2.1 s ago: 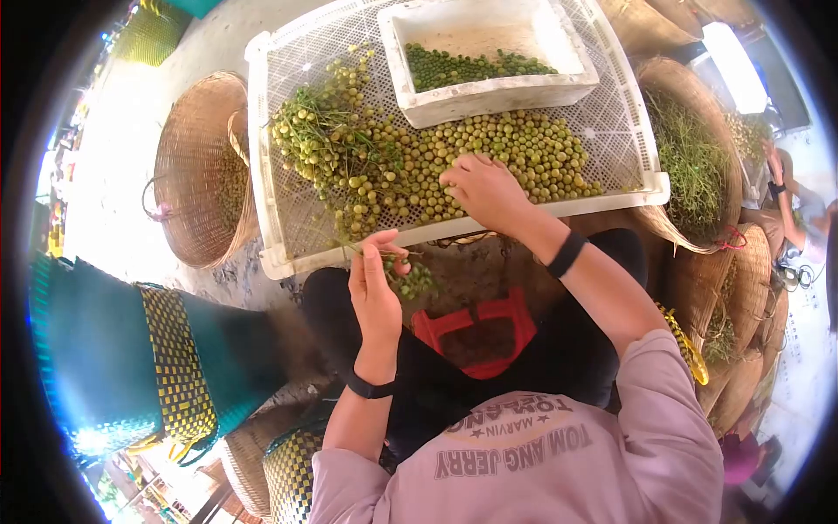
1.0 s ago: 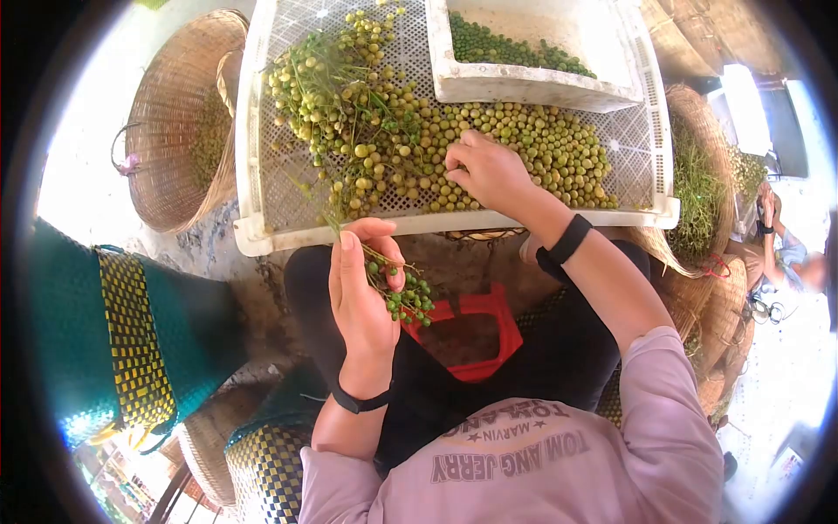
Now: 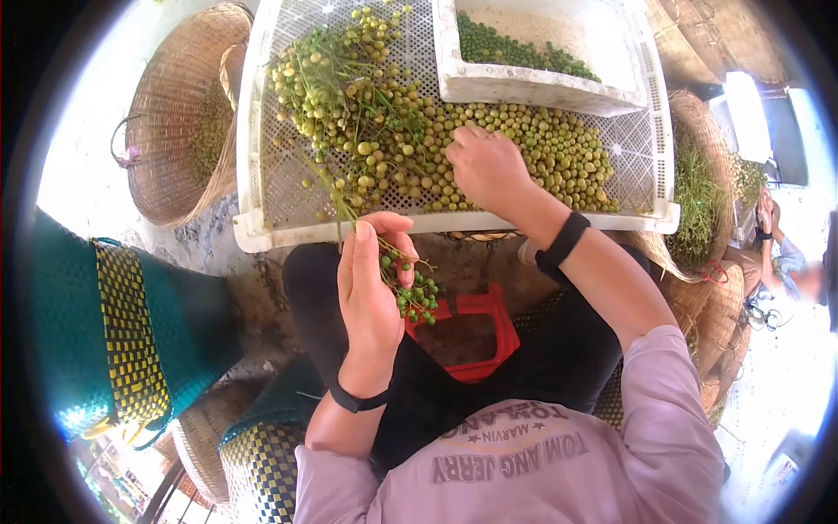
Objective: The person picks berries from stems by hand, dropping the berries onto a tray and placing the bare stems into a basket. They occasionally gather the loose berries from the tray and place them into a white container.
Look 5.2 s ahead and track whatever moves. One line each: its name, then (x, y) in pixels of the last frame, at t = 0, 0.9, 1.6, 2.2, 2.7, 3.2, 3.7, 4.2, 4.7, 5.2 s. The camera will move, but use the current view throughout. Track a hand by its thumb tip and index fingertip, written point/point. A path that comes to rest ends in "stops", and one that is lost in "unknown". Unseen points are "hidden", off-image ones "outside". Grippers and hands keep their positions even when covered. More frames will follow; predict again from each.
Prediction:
stem with small green berries: (389, 259) (394, 165) (409, 161) (375, 149) (469, 95) (486, 102) (485, 96) (477, 89) (460, 84) (487, 95)
left hand: (361, 225)/(401, 222) (396, 117)/(421, 119) (413, 112)/(436, 119) (372, 95)/(404, 101) (480, 57)/(488, 61) (480, 61)/(498, 72) (471, 63)/(487, 73) (466, 61)/(486, 73) (450, 53)/(467, 64) (479, 64)/(495, 77)
right hand: (459, 159)/(463, 159) (440, 152)/(444, 145) (517, 148)/(513, 135) (543, 167)/(535, 145) (625, 177)/(633, 183) (552, 102)/(550, 101) (516, 106)/(511, 99) (518, 97)/(513, 90) (529, 86)/(512, 91) (517, 88)/(506, 87)

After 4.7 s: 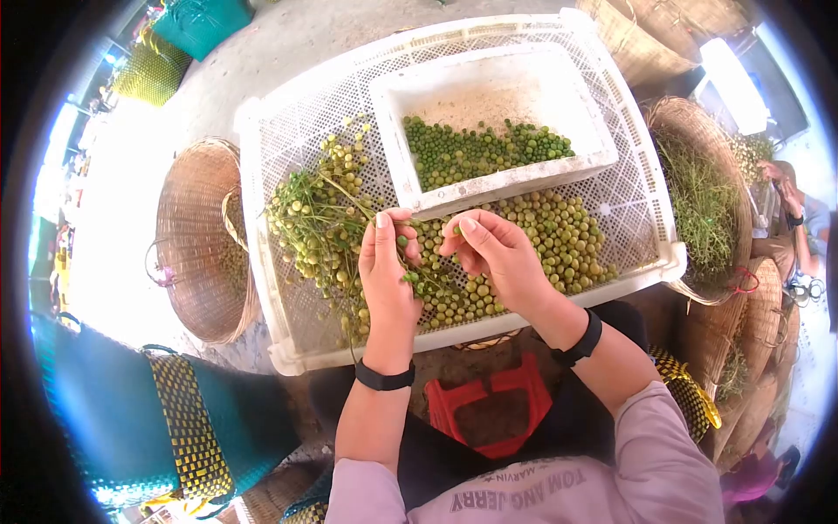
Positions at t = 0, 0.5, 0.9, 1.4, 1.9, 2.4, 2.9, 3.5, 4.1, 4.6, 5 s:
stem with small green berries: (403, 242) (427, 249) (419, 242) (408, 247) (439, 243) (428, 252) (414, 254) (439, 248) (425, 249) (406, 247) (404, 248)
left hand: (384, 216)/(406, 216) (411, 219)/(433, 223) (404, 218)/(426, 211) (405, 214)/(422, 210) (438, 228)/(446, 236) (448, 245)/(452, 249) (422, 237)/(434, 243) (458, 248)/(455, 243) (449, 236)/(449, 235) (422, 226)/(420, 227) (421, 230)/(423, 230)
right hand: (465, 223)/(451, 234) (451, 234)/(444, 232) (450, 239)/(444, 243) (461, 238)/(454, 247) (455, 236)/(450, 244) (459, 235)/(459, 250) (480, 219)/(470, 248) (471, 222)/(457, 245) (474, 228)/(466, 249) (447, 257)/(449, 260) (528, 138)/(515, 144)

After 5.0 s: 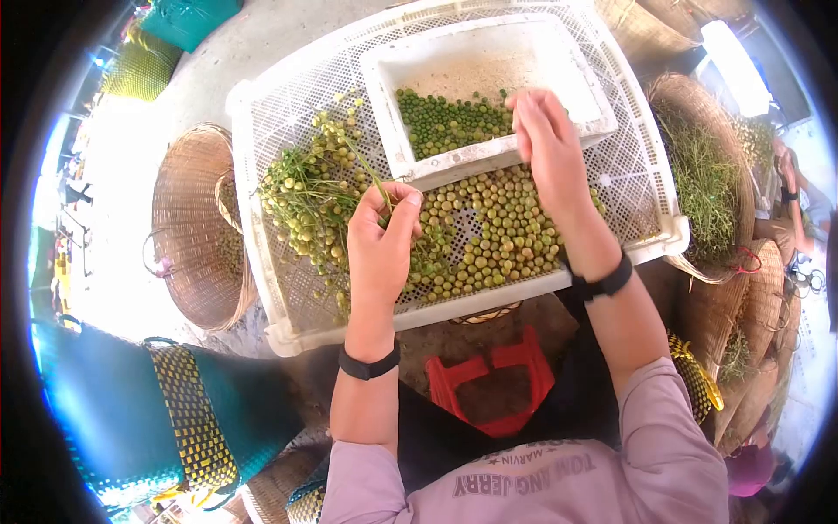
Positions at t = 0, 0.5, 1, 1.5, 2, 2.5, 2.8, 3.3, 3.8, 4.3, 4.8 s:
stem with small green berries: (395, 216) (387, 219) (447, 325) (462, 428) (486, 463) (493, 512) outside (446, 511) (407, 477) (339, 473) (362, 486)
left hand: (413, 197)/(415, 198) (404, 211)/(399, 207) (470, 326)/(472, 324) (491, 416)/(492, 405) (515, 451)/(511, 441) (517, 504)/(517, 499) outside (474, 506)/(472, 494) (432, 481)/(426, 473) (353, 470)/(355, 462) (389, 488)/(387, 480)
right hand: (523, 102)/(509, 108) (429, 233)/(437, 227) (484, 298)/(502, 303) (526, 378)/(518, 394) (559, 439)/(551, 438) (568, 491)/(551, 493) (552, 503)/(537, 512) (519, 507)/(516, 501) (492, 462)/(480, 472) (408, 461)/(407, 472) (422, 477)/(419, 489)

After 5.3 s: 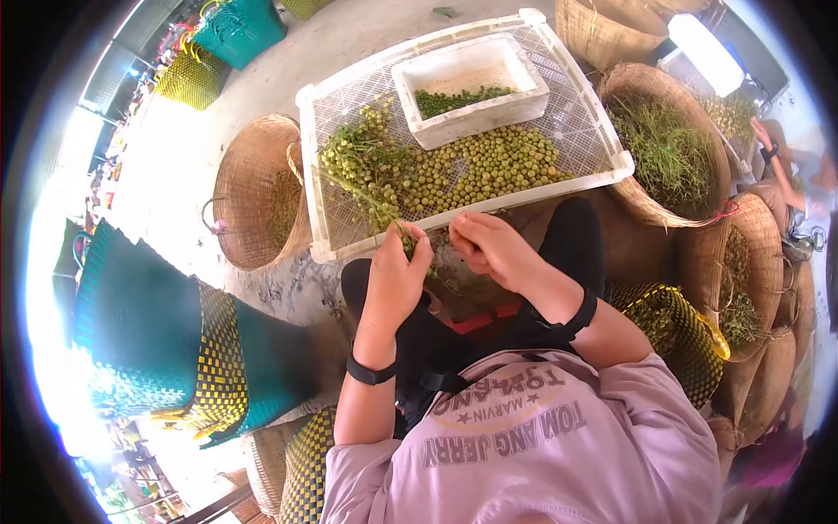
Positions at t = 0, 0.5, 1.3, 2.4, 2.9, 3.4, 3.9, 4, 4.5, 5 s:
stem with small green berries: (407, 242) (362, 164) (376, 169) (382, 190) (383, 197) (389, 189) (419, 186) (421, 184) (410, 168) (396, 162)
left hand: (424, 239)/(417, 238) (378, 154)/(380, 154) (390, 158)/(394, 158) (392, 175)/(392, 176) (388, 180)/(389, 183) (407, 177)/(407, 179) (442, 181)/(443, 183) (444, 180)/(445, 184) (426, 168)/(420, 169) (408, 154)/(414, 156)
right hand: (454, 230)/(457, 242) (461, 58)/(469, 60) (470, 149)/(457, 164) (451, 177)/(449, 197) (455, 185)/(453, 202) (456, 169)/(457, 185) (450, 174)/(456, 181) (450, 172)/(456, 179) (444, 135)/(458, 152) (441, 152)/(448, 157)

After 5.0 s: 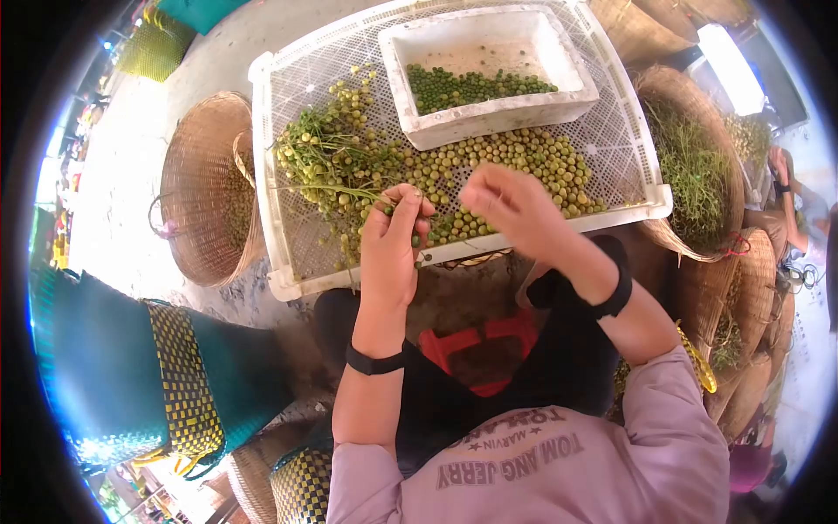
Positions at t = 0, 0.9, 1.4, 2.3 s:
stem with small green berries: (386, 203) (437, 215) (432, 220) (418, 223)
left hand: (408, 192)/(416, 192) (451, 206)/(456, 204) (437, 206)/(447, 200) (428, 209)/(432, 208)
right hand: (465, 197)/(472, 201) (483, 214)/(475, 231) (491, 219)/(483, 243) (482, 238)/(476, 247)

